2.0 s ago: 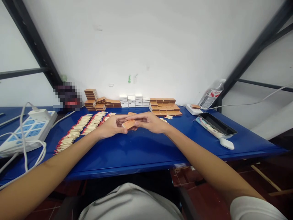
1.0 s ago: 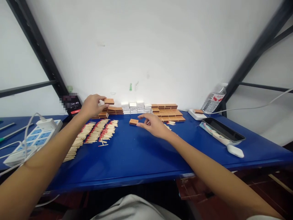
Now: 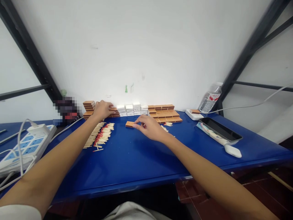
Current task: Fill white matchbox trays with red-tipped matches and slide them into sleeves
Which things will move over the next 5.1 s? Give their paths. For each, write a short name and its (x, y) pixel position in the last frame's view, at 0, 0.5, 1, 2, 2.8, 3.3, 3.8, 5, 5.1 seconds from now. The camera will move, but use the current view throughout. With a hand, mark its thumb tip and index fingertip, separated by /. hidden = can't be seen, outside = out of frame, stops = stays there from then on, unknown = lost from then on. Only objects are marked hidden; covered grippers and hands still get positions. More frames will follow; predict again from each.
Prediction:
white matchbox tray: (120, 106) (120, 107) (120, 103) (125, 134) stops
left hand: (116, 112)/(114, 108) (123, 110)/(117, 105) (123, 107)/(118, 102) (109, 113)/(105, 109) (100, 112)/(103, 109) (102, 112)/(104, 111) (106, 112)/(106, 110) (112, 108)/(110, 109) (110, 108)/(108, 108)

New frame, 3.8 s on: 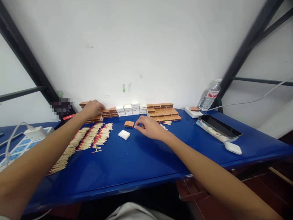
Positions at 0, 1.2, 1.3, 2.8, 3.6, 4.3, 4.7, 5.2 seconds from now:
white matchbox tray: (124, 134) (124, 134) (124, 134) (124, 134) (125, 138) (127, 137) (126, 137) (134, 140)
orange matchbox sleeve: (105, 111) hidden hidden (97, 111) stops
left hand: (104, 113)/(104, 111) (110, 108)/(109, 109) (109, 108)/(107, 109) (130, 134)/(128, 129) (131, 146)/(127, 136) (127, 144)/(125, 139) (128, 143)/(126, 137) (135, 145)/(135, 140)
right hand: (135, 127)/(136, 129) (135, 127)/(136, 128) (135, 127)/(136, 129) (161, 110)/(163, 111) (160, 110)/(161, 108) (158, 107)/(160, 108) (151, 112)/(152, 115) (154, 132)/(155, 132)

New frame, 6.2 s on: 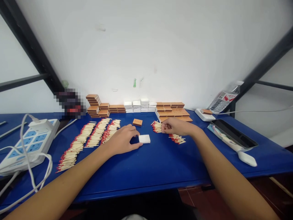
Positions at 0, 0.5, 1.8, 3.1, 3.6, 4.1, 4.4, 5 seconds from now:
red-tipped match: hidden hidden hidden (158, 131) (145, 137) hidden hidden hidden
right hand: (164, 132)/(164, 133) (162, 133)/(163, 133) (161, 135)/(163, 135) (161, 134)/(163, 134) (150, 136)/(151, 138) (160, 131)/(161, 131) (161, 133)/(161, 133) (158, 135)/(160, 135)

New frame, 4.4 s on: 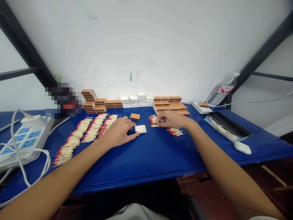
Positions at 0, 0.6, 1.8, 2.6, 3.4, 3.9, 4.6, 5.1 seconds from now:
red-tipped match: hidden (155, 127) (148, 124) (141, 130) hidden hidden hidden hidden
red-tipped match: hidden hidden hidden hidden hidden (155, 125) (141, 130) hidden
right hand: (158, 126)/(158, 127) (155, 129)/(158, 129) (150, 124)/(152, 125) (143, 130)/(144, 131) (156, 127)/(157, 127) (158, 126)/(160, 127) (145, 129)/(146, 130) (156, 121)/(156, 123)

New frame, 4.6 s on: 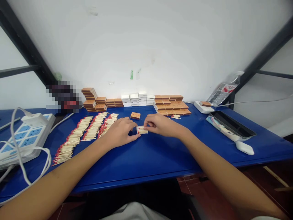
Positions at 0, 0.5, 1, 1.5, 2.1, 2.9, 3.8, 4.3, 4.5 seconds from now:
red-tipped match: hidden hidden (154, 125) (142, 129) hidden hidden hidden hidden hidden
red-tipped match: hidden hidden hidden hidden hidden (154, 127) (153, 129) (143, 130) (143, 131)
right hand: (145, 128)/(147, 129) (157, 120)/(157, 123) (157, 126)/(158, 127) (145, 128)/(146, 129) (158, 123)/(159, 122) (158, 128)/(159, 128) (155, 130)/(158, 131) (149, 129)/(150, 130) (149, 130)/(148, 131)

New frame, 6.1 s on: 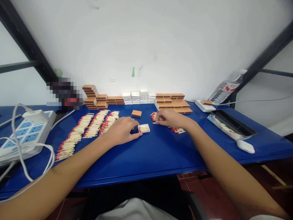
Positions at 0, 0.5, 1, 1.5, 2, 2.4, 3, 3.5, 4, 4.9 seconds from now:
red-tipped match: (156, 123) (155, 125) (155, 132) hidden hidden hidden hidden hidden hidden hidden
red-tipped match: hidden (156, 133) (156, 133) (156, 134) (148, 126) hidden hidden hidden hidden hidden
right hand: (156, 124)/(160, 125) (157, 125)/(157, 126) (157, 132)/(159, 132) (156, 136)/(159, 136) (149, 127)/(153, 128) (149, 121)/(152, 122) (159, 123)/(160, 124) (158, 123)/(161, 124) (157, 124)/(161, 126) (158, 119)/(160, 121)

